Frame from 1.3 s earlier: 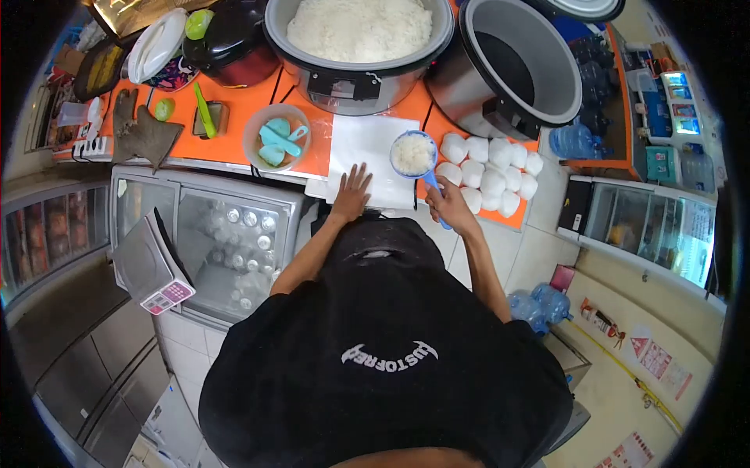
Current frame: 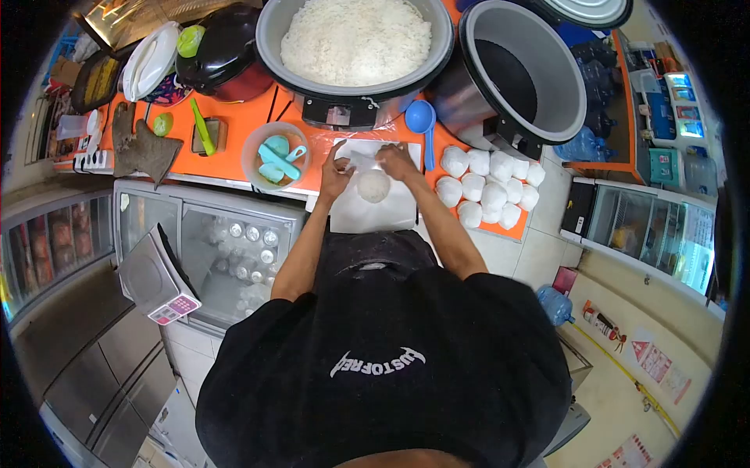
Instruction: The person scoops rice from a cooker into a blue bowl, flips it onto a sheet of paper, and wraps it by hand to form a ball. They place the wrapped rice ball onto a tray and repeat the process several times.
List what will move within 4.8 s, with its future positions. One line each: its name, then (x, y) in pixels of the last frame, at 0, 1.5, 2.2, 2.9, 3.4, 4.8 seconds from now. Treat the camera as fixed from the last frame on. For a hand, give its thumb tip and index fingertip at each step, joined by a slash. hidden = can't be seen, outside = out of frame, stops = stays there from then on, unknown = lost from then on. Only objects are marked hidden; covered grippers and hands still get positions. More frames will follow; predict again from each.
white paper rice wrap: (373, 190) (382, 200) (372, 186) (373, 196) (377, 197) (530, 234)
left hand: (353, 169)/(346, 144) (364, 215)/(366, 202) (356, 182)/(362, 168) (355, 201)/(359, 188) (374, 200)/(375, 188) (480, 240)/(480, 217)
right hand: (387, 169)/(378, 158) (417, 194)/(432, 182) (396, 187)/(395, 169) (392, 208)/(393, 195) (384, 193)/(383, 191) (534, 237)/(538, 240)

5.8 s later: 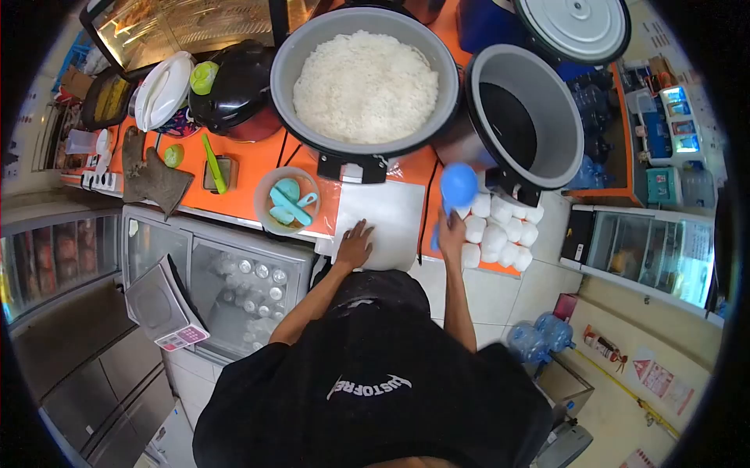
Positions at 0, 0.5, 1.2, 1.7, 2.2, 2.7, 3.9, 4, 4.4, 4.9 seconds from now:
blue plastic rice scoop: (458, 187) (377, 36) (357, 122) (322, 116) (409, 165) (378, 231) (426, 167) stops
white paper rice wrap: (380, 225) (380, 225) (380, 225) (380, 225) (380, 225) (380, 225) (378, 236) (379, 238) (383, 240) (385, 245)
left hand: (371, 246)/(370, 227) (341, 182)/(278, 138) unknown
right hand: (440, 212)/(441, 218) (390, 39)/(397, 40) (370, 114)/(378, 105) (338, 123)/(349, 121) (413, 209)/(407, 211) (399, 251)/(388, 233) (400, 215)/(392, 211) (397, 231)/(393, 227) (416, 222)/(413, 207) (406, 254)/(409, 246)

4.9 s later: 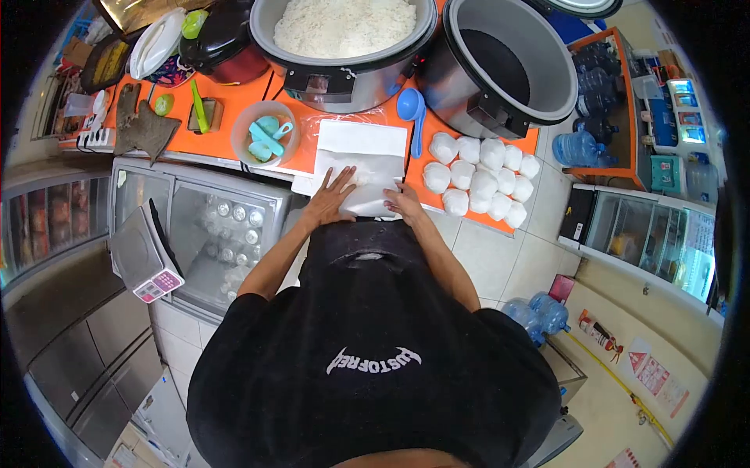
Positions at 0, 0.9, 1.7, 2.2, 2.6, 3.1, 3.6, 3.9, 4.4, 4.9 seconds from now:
blue plastic rice scoop: (411, 108) (411, 108) (411, 108) (411, 108) (411, 108) (411, 108) (411, 108) (411, 108) (406, 103) (348, 1)
white paper rice wrap: (363, 183) (356, 163) (355, 173) (339, 173) (332, 180) (393, 200) (490, 196) (530, 166) (514, 161) (514, 161)
left hand: (353, 210)/(356, 184) (342, 155)/(344, 144) (340, 174)/(338, 165) (325, 163)/(329, 154) (326, 170)/(329, 170) (412, 195)/(402, 196) (481, 198)/(461, 167) (376, 177)/(370, 163) (351, 195)/(350, 168) (326, 116)/(269, 87)
right hand: (384, 190)/(389, 185) (374, 160)/(373, 142) (374, 181)/(376, 170) (347, 193)/(351, 190) (344, 196)/(351, 190) (426, 189)/(445, 184) (486, 197)/(500, 193) (517, 155)/(527, 167) (408, 122)/(415, 123) (368, 13)/outside

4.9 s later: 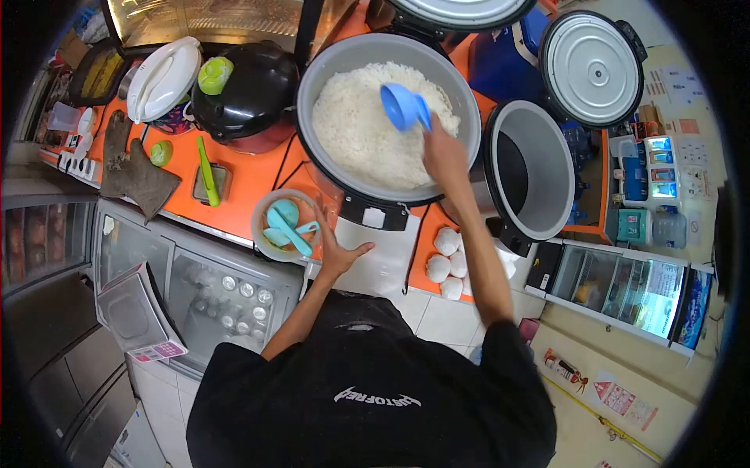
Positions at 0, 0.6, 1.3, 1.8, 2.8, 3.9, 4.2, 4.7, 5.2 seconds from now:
blue plastic rice scoop: (403, 106) (357, 152) (349, 147) (423, 234) (423, 237) (415, 214) stops
white paper rice wrap: (377, 257) (377, 257) (377, 257) (377, 257) (377, 257) (371, 265) (371, 274) stops
left hand: (374, 244)/(315, 200) (370, 233)/(314, 175) (369, 229)/(314, 175) (366, 280)/(368, 257) (353, 239)/(351, 219) (343, 241)/(342, 221) (334, 247)/(335, 232) (367, 290)/(378, 268) (374, 319)/(374, 283)
right hand: (428, 137)/(432, 116) (375, 154)/(376, 140) (374, 154)/(381, 149) (430, 275)/(419, 274) (423, 271)/(432, 250) (399, 245)/(398, 239) (391, 263)/(390, 258) (400, 270)/(405, 251) (391, 288)/(393, 281)

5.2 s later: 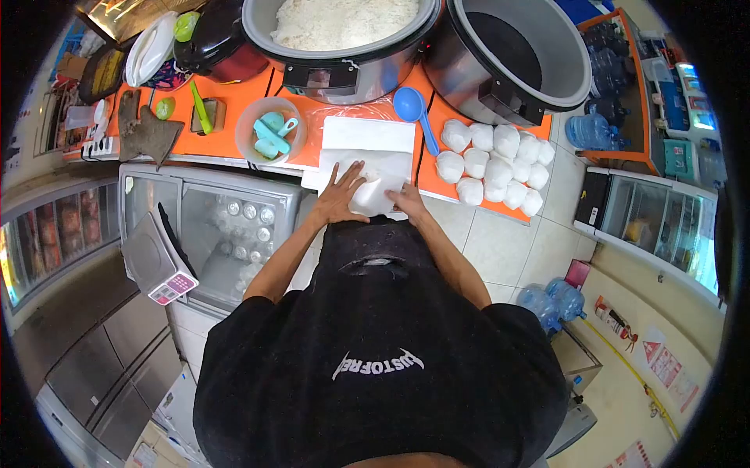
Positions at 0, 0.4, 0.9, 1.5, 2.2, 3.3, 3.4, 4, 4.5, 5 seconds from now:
white paper rice wrap: (368, 181) (375, 168) (372, 165) (365, 166) (365, 175) (352, 162) (351, 163) (431, 187) (534, 180) (524, 175)
left hand: (368, 219)/(364, 177) (361, 173)/(358, 168) (353, 160)/(354, 147) (346, 160)/(351, 147) (348, 190)/(348, 171) (342, 155)/(354, 161) (337, 154)/(352, 156) (449, 193)/(430, 144) (414, 184)/(404, 152) (376, 172)/(373, 145)
right hand: (391, 187)/(395, 181) (376, 171)/(399, 154) (396, 150)/(394, 140) (384, 162)/(379, 148) (381, 191)/(385, 166) (351, 183)/(362, 182) (357, 182)/(368, 177) (431, 200)/(441, 181) (534, 182)/(538, 187) (416, 120)/(426, 119)

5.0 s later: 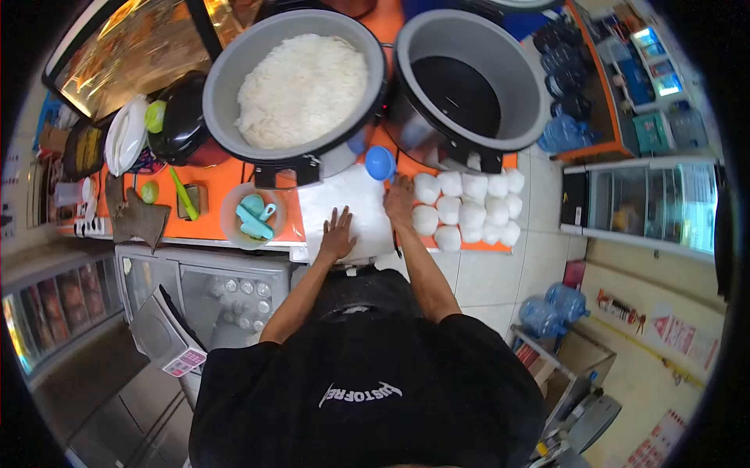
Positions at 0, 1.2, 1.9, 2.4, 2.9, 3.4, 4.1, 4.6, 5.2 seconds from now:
blue plastic rice scoop: (380, 164) (301, 115) (268, 136) (242, 92) (356, 217) (345, 228) (379, 164) stops
white paper rice wrap: (346, 214) (346, 214) (346, 214) (346, 214) (346, 214) (346, 214) (348, 231) (346, 239) (345, 238)
left hand: (356, 239)/(349, 214) (293, 192)/(240, 163) unknown
right hand: (385, 183)/(394, 179) (316, 103)/(314, 95) (283, 138)/(289, 126) (261, 117)/(267, 119) (373, 249)/(373, 238) (373, 251)/(357, 229) (384, 195)/(387, 182) (343, 209)/(346, 201) (340, 204)/(341, 198)

